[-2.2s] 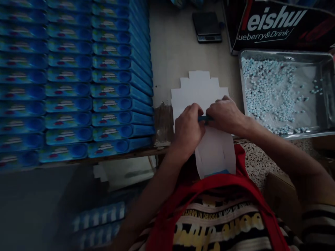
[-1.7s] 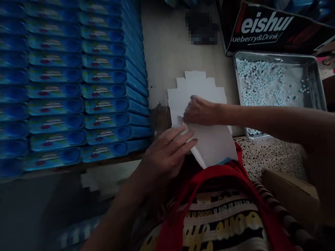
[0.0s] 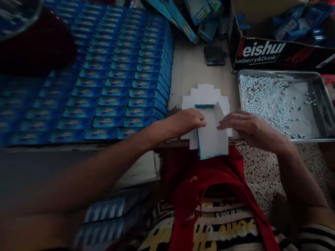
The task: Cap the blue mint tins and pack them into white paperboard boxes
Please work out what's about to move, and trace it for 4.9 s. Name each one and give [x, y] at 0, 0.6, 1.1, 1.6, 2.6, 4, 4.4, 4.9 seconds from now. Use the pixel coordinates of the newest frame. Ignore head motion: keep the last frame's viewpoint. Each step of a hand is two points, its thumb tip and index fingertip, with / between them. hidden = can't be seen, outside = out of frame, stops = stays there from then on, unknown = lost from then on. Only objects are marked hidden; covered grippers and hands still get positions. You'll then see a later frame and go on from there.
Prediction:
white and blue paperboard box: [212, 131] [204, 115] [202, 113] [207, 111] outside outside hidden hidden
white and blue paperboard box: [205, 96] [205, 96] [205, 96] [205, 96] [206, 124] [210, 133] [213, 132] [212, 135]
left hand: [197, 124]/[200, 131] [200, 118]/[199, 120] [205, 130]/[198, 126] [199, 124]/[197, 120] [207, 101]/[204, 84] [203, 109]/[206, 102] [200, 96]/[195, 93] [202, 101]/[201, 106]
right hand: [229, 128]/[214, 129] [213, 118]/[209, 119] [208, 128]/[211, 128] [222, 129]/[215, 130] [221, 110]/[222, 93] [221, 106]/[217, 104] [217, 105]/[212, 105] [218, 105]/[213, 103]

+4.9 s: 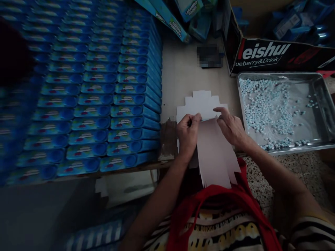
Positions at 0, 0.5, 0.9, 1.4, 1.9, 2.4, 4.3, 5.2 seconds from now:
white and blue paperboard box: [215, 152] [217, 152] [213, 155] [205, 144] [206, 155] [212, 158] [213, 148] [209, 137]
left hand: [201, 115]/[200, 119] [201, 123]/[198, 113] [190, 145]/[179, 134] [181, 156]/[161, 148] [190, 142]/[190, 122] [202, 138]/[199, 136] [196, 155]/[202, 154] [211, 155]/[204, 148]
right hand: [219, 117]/[214, 113] [202, 121]/[201, 118] [207, 118]/[204, 114] [232, 157]/[238, 150] [216, 126]/[210, 120] [217, 130]/[214, 132] [178, 126]/[185, 132] [216, 151]/[219, 151]

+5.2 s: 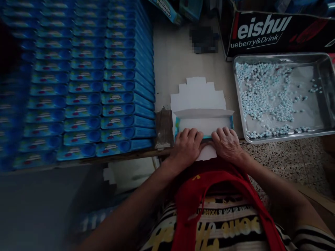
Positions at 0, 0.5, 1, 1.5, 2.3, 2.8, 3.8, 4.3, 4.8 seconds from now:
white and blue paperboard box: [203, 125] [203, 126] [201, 134] [194, 123] [195, 123] hidden hidden hidden hidden
white and blue paperboard box: [198, 96] [198, 96] [198, 96] [198, 96] [198, 96] [199, 125] [207, 124] [205, 133] [208, 131]
left hand: [206, 143]/[200, 137] [196, 140]/[197, 141] [197, 103]/[197, 109] [191, 125]/[191, 124] [189, 135]/[189, 135] [192, 97]/[186, 79] [181, 68]/[156, 36] [186, 120]/[190, 96] [192, 100]/[194, 92]
right hand: [211, 140]/[215, 139] [207, 139]/[214, 137] [220, 130]/[218, 133] [202, 127]/[201, 123] [210, 135]/[209, 136] unknown

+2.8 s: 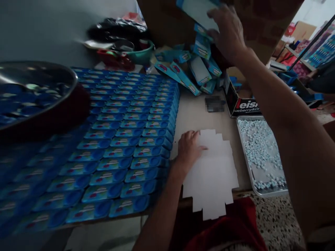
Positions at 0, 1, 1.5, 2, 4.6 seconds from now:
white and blue paperboard box: [200, 12] [224, 40] [224, 40] hidden hidden
white and blue paperboard box: [210, 173] [225, 178] [219, 186] [221, 182] [209, 197]
left hand: [204, 145]/[201, 132] [207, 134]/[193, 116] [204, 173]/[206, 148] [208, 151]/[209, 144] [195, 183]/[182, 167]
right hand: [208, 24]/[218, 31] [239, 153]/[236, 143] [232, 161]/[225, 150] [224, 147]/[220, 147] [235, 184]/[239, 174]

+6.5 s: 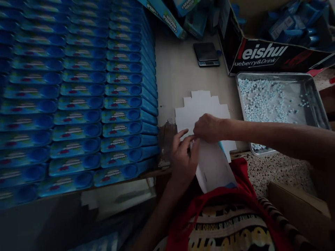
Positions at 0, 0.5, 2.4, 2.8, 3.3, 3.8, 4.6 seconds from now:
white and blue paperboard box: [213, 162] [208, 145] [209, 139] [208, 131] [206, 129] [206, 131] outside
white and blue paperboard box: [202, 106] [202, 106] [202, 106] [202, 106] [202, 106] [202, 106] [206, 138]
left hand: [194, 143]/[196, 137] [201, 158]/[207, 158] [207, 122]/[209, 131] [200, 136]/[199, 136] [206, 145]/[202, 139] [198, 142]/[200, 139] [204, 111]/[197, 92]
right hand: [196, 136]/[197, 137] [184, 124]/[177, 122] [231, 135]/[227, 139] [215, 136]/[210, 135] [215, 141]/[214, 140] [218, 142]/[216, 142] [220, 66]/[219, 60]

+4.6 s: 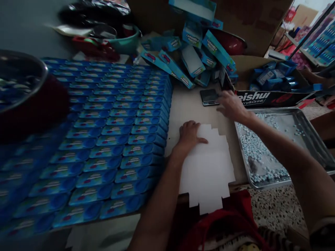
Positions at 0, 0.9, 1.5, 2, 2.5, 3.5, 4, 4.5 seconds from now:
white and blue paperboard box: [207, 167] [221, 184] [214, 183] [213, 185] [218, 181] [214, 187] [216, 185] [211, 187]
left hand: [206, 141]/[200, 125] [182, 148]/[194, 146] [205, 165]/[206, 138] [201, 162]/[203, 146] unknown
right hand: [218, 107]/[217, 103] [235, 153]/[230, 140] [225, 156]/[222, 147] [226, 156]/[222, 145] [219, 150]/[214, 148] [210, 150]/[211, 152] [205, 152]/[206, 150] unknown

